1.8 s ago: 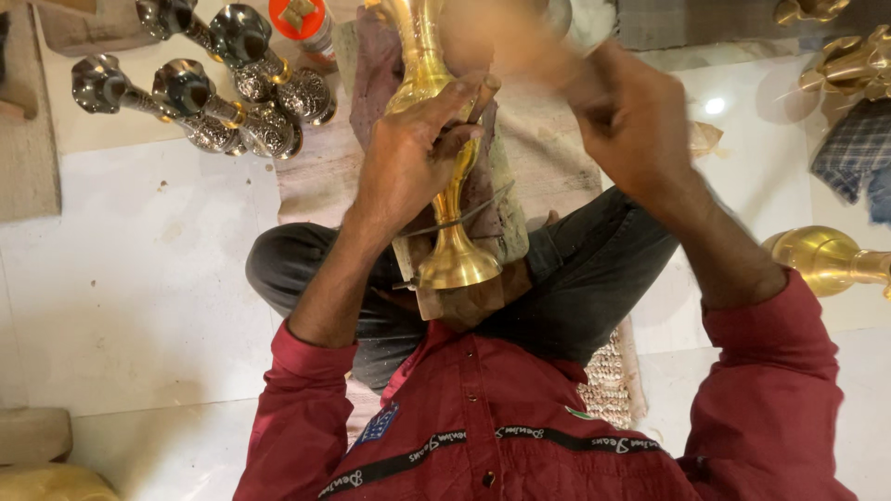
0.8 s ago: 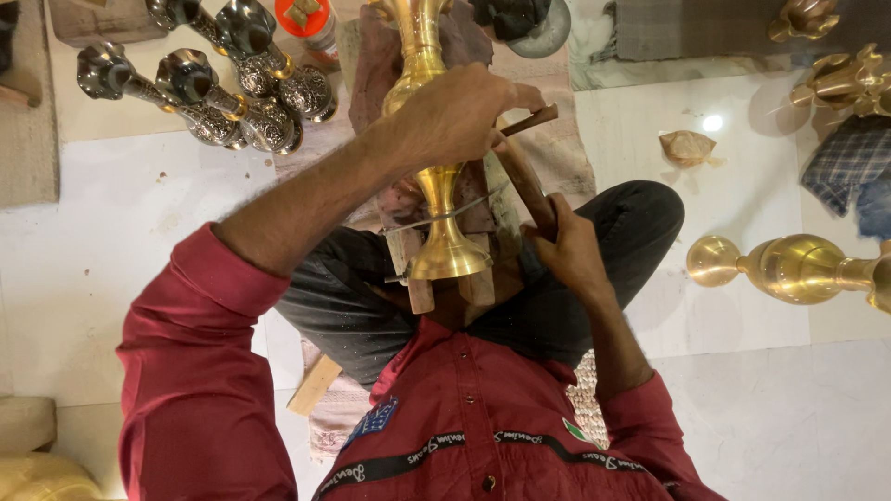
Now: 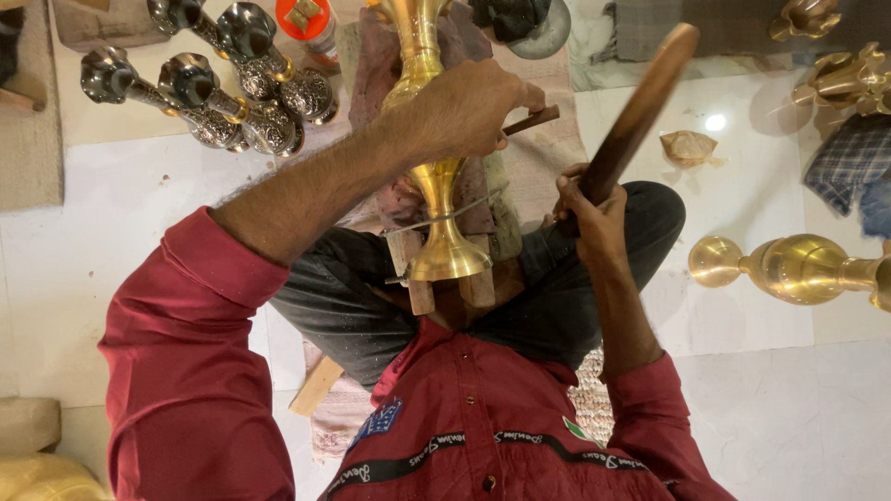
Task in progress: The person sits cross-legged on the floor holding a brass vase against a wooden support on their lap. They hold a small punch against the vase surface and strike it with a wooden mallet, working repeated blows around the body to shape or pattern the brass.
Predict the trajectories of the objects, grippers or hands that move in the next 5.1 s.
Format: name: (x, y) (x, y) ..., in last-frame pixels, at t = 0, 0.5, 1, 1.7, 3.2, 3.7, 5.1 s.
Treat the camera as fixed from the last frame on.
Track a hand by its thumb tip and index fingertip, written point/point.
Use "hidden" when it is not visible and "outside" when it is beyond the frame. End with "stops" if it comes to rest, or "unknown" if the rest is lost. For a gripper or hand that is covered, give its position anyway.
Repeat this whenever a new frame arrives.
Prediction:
wooden mallet stick: (629, 125) (634, 131) (582, 142) (585, 147) (675, 109) (676, 91) (599, 104)
left hand: (504, 143)/(536, 100) (505, 143)/(538, 99) (502, 143)/(538, 97) (505, 143)/(536, 101) (499, 146)/(535, 92) (496, 144)/(534, 93) (481, 145)/(513, 97)
right hand: (552, 175)/(559, 168) (555, 181)/(562, 175) (560, 182)/(567, 172) (557, 178)/(569, 168) (585, 164)/(600, 156) (589, 161)/(604, 156) (597, 145)/(613, 138)

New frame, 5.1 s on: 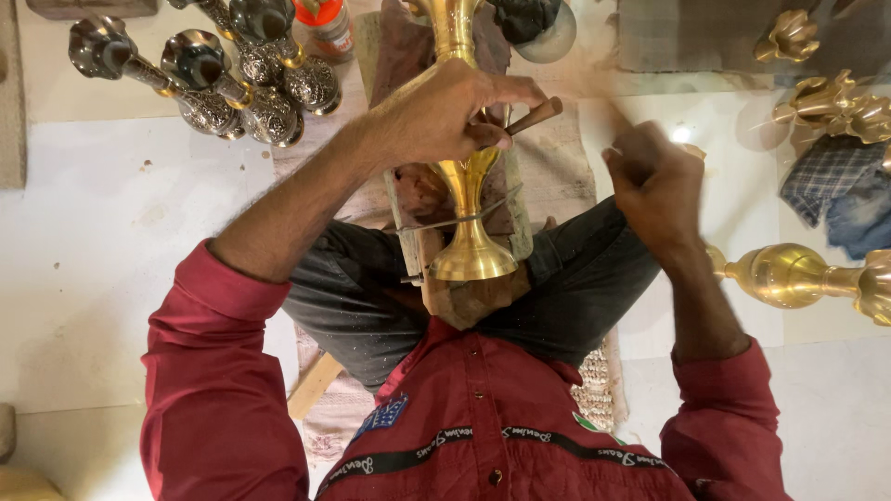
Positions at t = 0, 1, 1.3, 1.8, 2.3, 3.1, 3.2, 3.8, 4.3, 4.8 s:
wooden mallet stick: (613, 111) (606, 80) (694, 66) (646, 59) (558, 93) (556, 123) (573, 103) outside outside outside
small metal punch: (525, 122) (514, 118) (509, 120) (506, 120) (497, 123) (331, 95) (312, 134) (454, 215) (455, 217) (410, 178)
brass vase with fluted rim: (461, 147) (461, 147) (461, 147) (461, 147) (461, 147) (461, 147) (461, 147) (460, 125) stops
left hand: (498, 146)/(532, 100) (496, 143)/(528, 94) (494, 143)/(522, 94) (494, 144)/(514, 97) (488, 145)/(513, 95) (348, 88)/(321, 49) (322, 123)/(289, 91) (472, 217)/(454, 191) (474, 221)/(458, 194) (428, 183)/(417, 168)
right hand: (608, 152)/(624, 145) (609, 134)/(628, 130) (608, 122)/(624, 117) (604, 117)/(623, 110) (604, 111)/(621, 106) (574, 164)/(596, 155) (559, 151)/(578, 150) outside outside (496, 17)/outside

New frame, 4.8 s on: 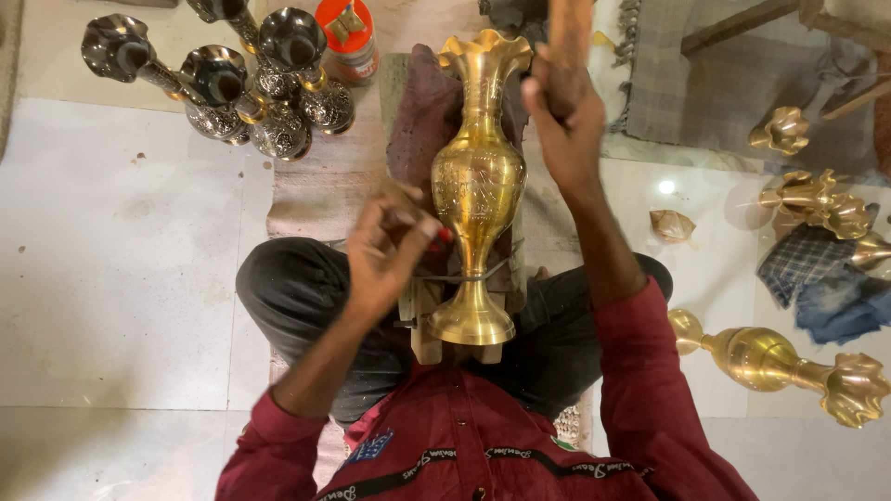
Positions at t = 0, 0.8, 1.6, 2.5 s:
wooden mallet stick: (567, 56) (549, 181) (540, 160) (516, 102)
small metal punch: (415, 218) (513, 167) (482, 169) (476, 163)
left hand: (432, 226)/(423, 210) (509, 191)/(526, 141) (488, 195)/(493, 148) (482, 191)/(485, 141)
right hand: (523, 80)/(536, 51) (554, 235)/(581, 227) (590, 199)/(602, 183) (585, 147)/(596, 130)

